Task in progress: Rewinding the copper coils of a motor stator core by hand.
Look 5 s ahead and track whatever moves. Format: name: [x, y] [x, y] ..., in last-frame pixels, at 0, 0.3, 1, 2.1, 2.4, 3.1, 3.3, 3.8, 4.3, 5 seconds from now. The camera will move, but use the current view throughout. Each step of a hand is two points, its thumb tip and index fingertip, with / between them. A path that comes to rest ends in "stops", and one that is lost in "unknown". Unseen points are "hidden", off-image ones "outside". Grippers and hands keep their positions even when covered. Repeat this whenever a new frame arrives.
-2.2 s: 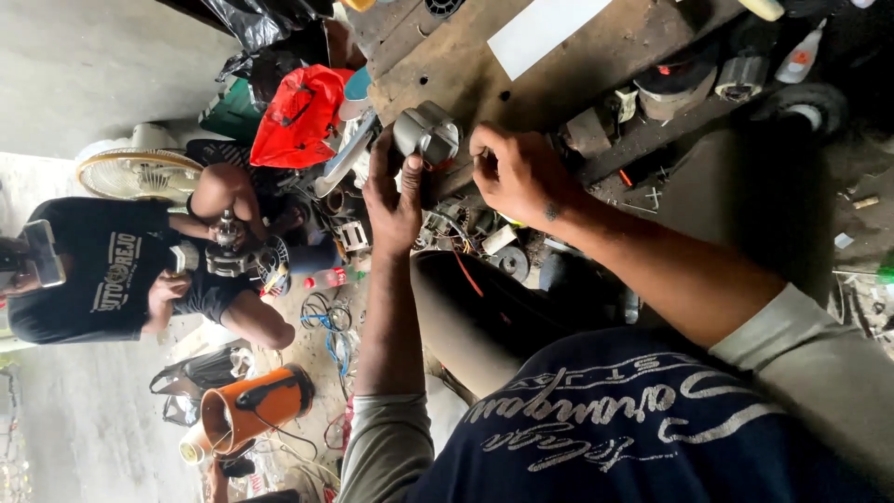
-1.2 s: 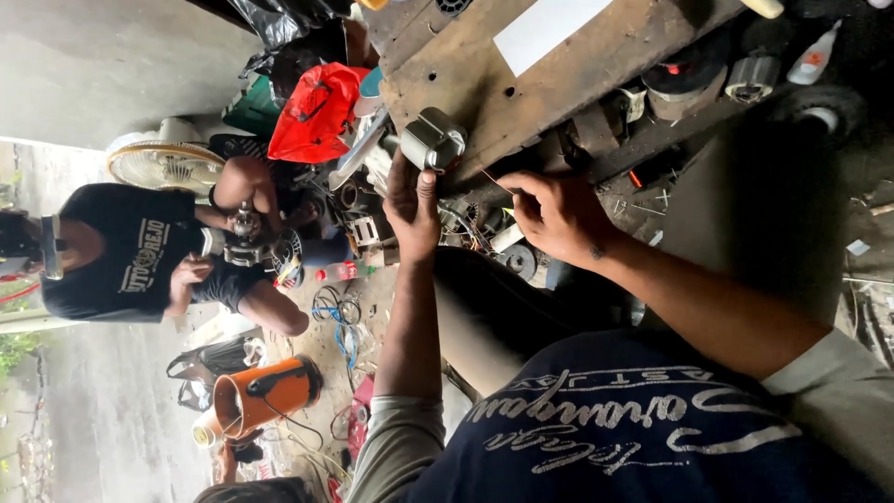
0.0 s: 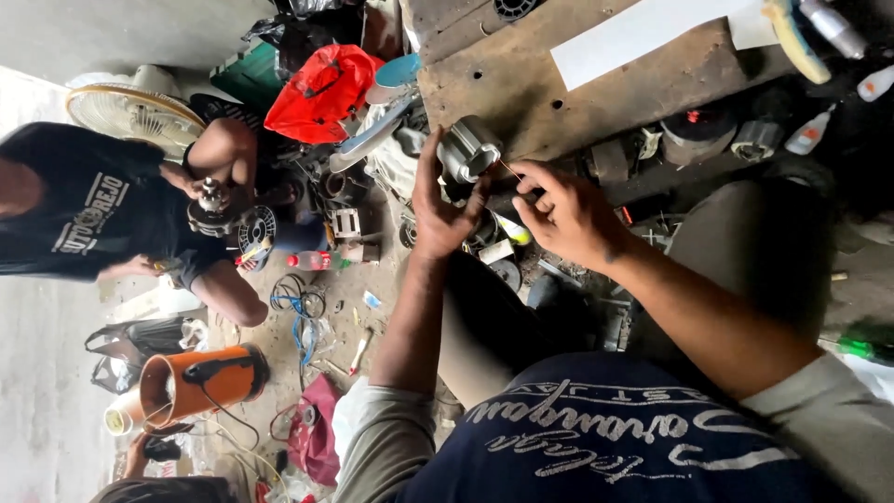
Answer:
thin copper wire: [508, 168] [497, 161] [499, 175] [474, 167] [473, 164] [502, 167] [510, 167] [529, 169] [510, 160] [491, 163]
left hand: [490, 178]/[434, 127] [491, 178]/[439, 131] [480, 178]/[429, 133] [487, 168]/[427, 131] [487, 170]/[428, 132] [431, 163]/[410, 110] [460, 150]/[472, 113] [434, 131]/[458, 112] [447, 148]/[441, 130] [433, 135]/[454, 124]
right hand: [526, 200]/[514, 168] [522, 173]/[499, 165] [535, 205]/[512, 193] [489, 168]/[489, 158] [483, 156]/[479, 155] [496, 161]/[507, 167] [493, 160]/[500, 167] [577, 182]/[566, 170] [517, 151]/[523, 144] [514, 147]/[504, 147]

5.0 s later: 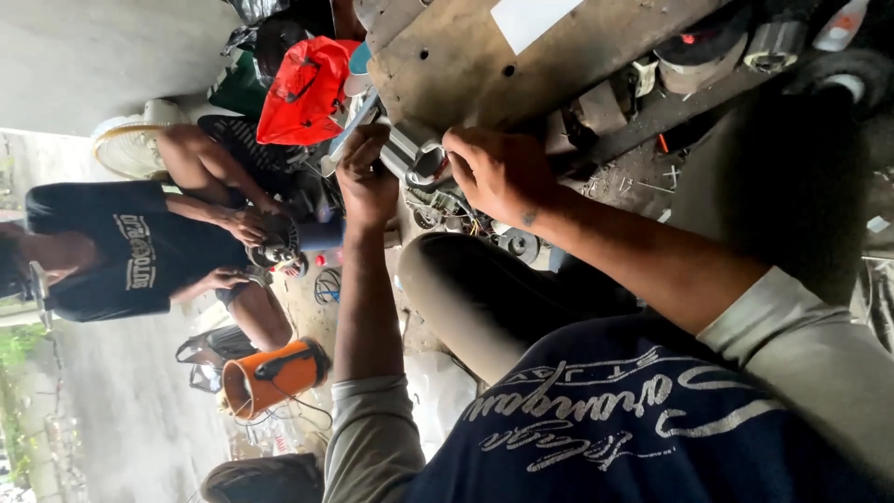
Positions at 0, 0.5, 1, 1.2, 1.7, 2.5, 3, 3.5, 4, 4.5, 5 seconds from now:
silver motor stator core: [413, 154] [424, 146] [419, 132] [416, 143] [423, 158] [422, 154] [420, 154] [418, 157] [418, 153] [449, 165] [431, 189]
thin copper wire: [440, 168] [451, 165] [456, 159] [455, 171] [460, 176] [437, 208] [430, 177] hidden hidden hidden hidden
left hand: [382, 149]/[399, 135] [439, 182]/[402, 138] [427, 162]/[399, 122] [428, 177]/[390, 141] [456, 182]/[389, 149] [466, 183]/[384, 152] [452, 174]/[383, 156] [446, 179]/[384, 156] [446, 180]/[386, 156] [413, 175]/[438, 138] [413, 195]/[431, 156]
right hand: [456, 150]/[446, 151] [462, 148]/[462, 153] [479, 159]/[479, 165] [492, 184]/[484, 182] [488, 196]/[474, 190] [472, 241]/[451, 225] [432, 175]/[437, 170] [428, 182]/[436, 174] [432, 168]/[443, 164] [484, 165]/[491, 166] [580, 182]/[566, 168]

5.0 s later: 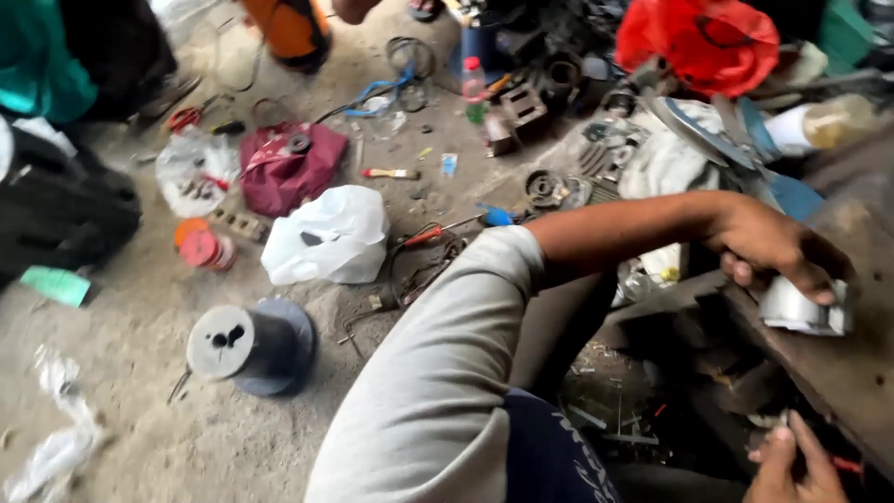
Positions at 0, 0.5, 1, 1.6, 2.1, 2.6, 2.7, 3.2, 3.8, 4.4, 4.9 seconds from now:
silver motor stator core: [806, 305] outside [855, 293] [844, 291] [892, 294] [884, 279] [882, 277] [868, 286] [854, 283] [861, 287] [854, 293]
thin copper wire: hidden outside [862, 341] [870, 341] [853, 323] [859, 323] [862, 325] [846, 338] [866, 343] [860, 340] [828, 361]
left hand: [821, 299]/[842, 295] outside [859, 258]/[869, 259] [853, 267]/[887, 274] [826, 312]/[880, 242] [848, 278]/[884, 237] [845, 277]/[882, 236] [824, 308]/[873, 244] [811, 317]/[841, 259] [834, 325]/[849, 265] [832, 328]/[851, 263]
right hand: [784, 435]/[794, 417] outside outside [886, 351]/outside [857, 345]/[857, 338] [860, 359]/[854, 345] [861, 362]/[858, 346] [839, 382]/[832, 366] [829, 393]/[842, 355] [827, 387]/[844, 350] [797, 417]/[812, 385]

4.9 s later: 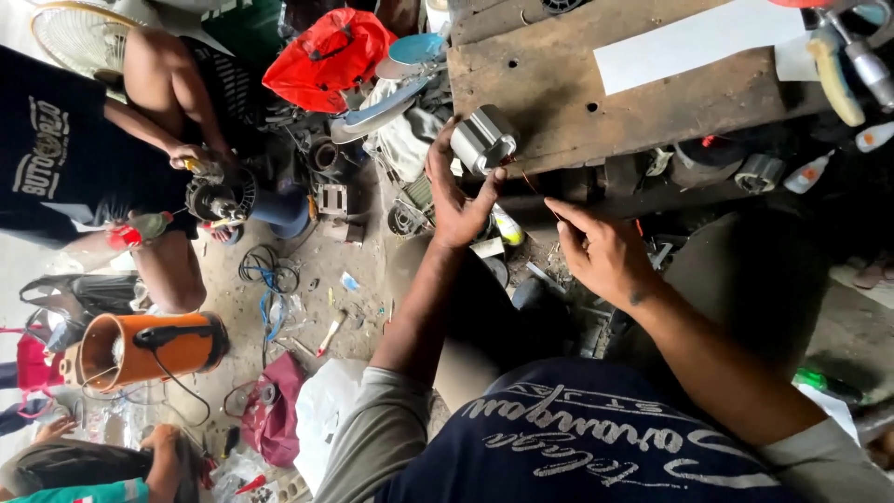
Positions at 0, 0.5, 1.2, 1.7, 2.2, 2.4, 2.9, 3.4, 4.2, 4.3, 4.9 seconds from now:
silver motor stator core: [483, 140] [480, 128] [487, 127] [482, 122] [485, 125] [488, 121] [491, 121] [493, 124] [489, 128] [488, 129] [495, 133]
thin copper wire: [529, 183] [509, 149] [588, 208] [520, 144] [434, 134] [431, 129] [485, 152] [534, 173] [506, 145] [506, 147] [513, 155]
left hand: [505, 167]/[460, 130] [507, 157]/[456, 123] [509, 155]/[461, 127] [500, 165]/[458, 127] [480, 173]/[406, 124] [473, 174]/[401, 121] [477, 157]/[439, 115] [511, 160]/[468, 117] [517, 156]/[455, 110] [518, 157]/[456, 111] [518, 166]/[463, 114]
right hand: [567, 226]/[545, 203] [545, 178]/[515, 153] [722, 396]/[696, 352] [568, 215]/[563, 169] [542, 147]/[540, 131] [543, 146]/[544, 137] [538, 150]/[539, 143] [560, 222]/[542, 206] [515, 136]/[516, 136] [516, 140]/[516, 146] [515, 153]/[539, 168]

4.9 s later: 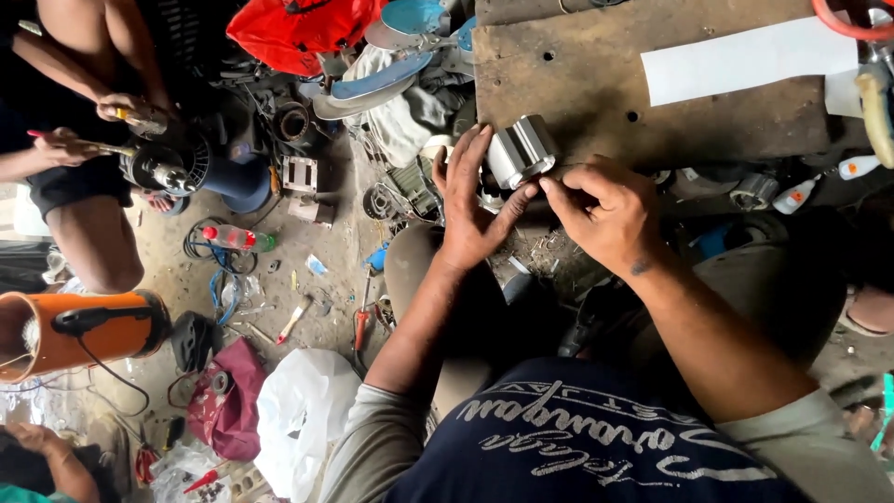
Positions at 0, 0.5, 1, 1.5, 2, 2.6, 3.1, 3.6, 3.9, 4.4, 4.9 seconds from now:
silver motor stator core: [520, 151] [517, 151] [515, 151] [519, 153] [513, 143] [511, 141] [499, 141] [489, 126] [498, 145] [483, 131] [527, 128]
thin copper wire: [539, 179] [550, 179] [560, 179] [571, 179] [540, 156] [527, 161] hidden hidden hidden [548, 172] [550, 169]
left hand: [539, 188]/[488, 127] [515, 180]/[462, 98] [506, 136]/[524, 102] [506, 131]/[513, 103] [479, 147]/[475, 114] [474, 137]/[489, 110] [464, 120]/[474, 106] [451, 103]/[465, 102] [474, 132]/[495, 107] [445, 151]/[453, 101] [522, 149]/[495, 97]
right hand: [543, 176]/[566, 196] [539, 163]/[558, 173] [536, 158]/[551, 156] [628, 197]/[617, 186] [557, 151]/[563, 142] [556, 150]/[554, 145] [536, 153]/[559, 113] [545, 143]/[560, 105] [546, 177]/[559, 150] [572, 201]/[570, 181] [573, 193]/[568, 179]

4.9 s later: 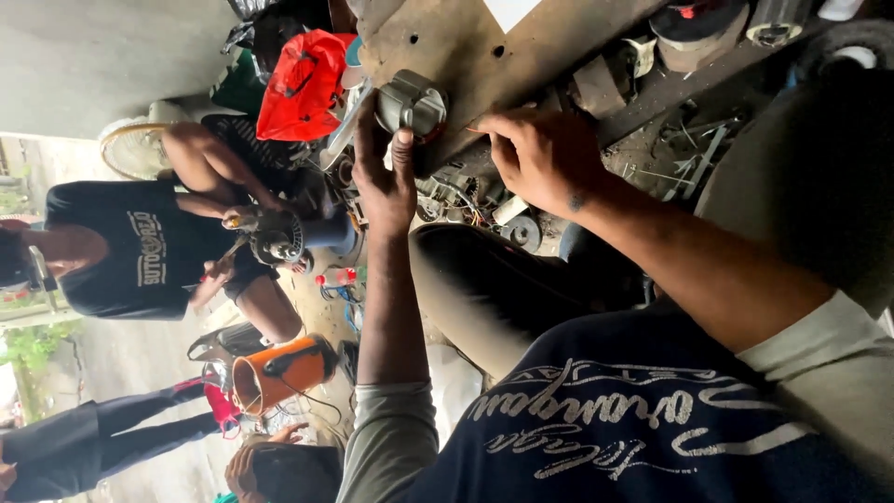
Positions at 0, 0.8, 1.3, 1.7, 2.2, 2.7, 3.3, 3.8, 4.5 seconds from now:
silver motor stator core: [411, 108] [424, 119] [423, 130] [421, 128] [411, 139] [426, 119] [426, 117] [423, 116] [405, 115]
thin copper wire: [462, 129] [446, 153] [433, 161] [442, 148] [455, 131] [467, 113] [460, 128] [460, 118] [461, 102]
left hand: [408, 132]/[371, 96] [446, 159]/[383, 122] [458, 150]/[383, 130] [451, 166]/[379, 125] [392, 146]/[410, 90] [373, 112]/[395, 81] [392, 123]/[376, 105] [390, 132]/[390, 112] [389, 116]/[391, 95]
right hand: [500, 138]/[485, 128] [478, 195]/[460, 181] [450, 171]/[435, 173] [436, 147]/[449, 137] [463, 148]/[454, 144] [508, 131]/[487, 123] [462, 106]/[467, 101] [456, 154]/[434, 69] [457, 125]/[437, 74]

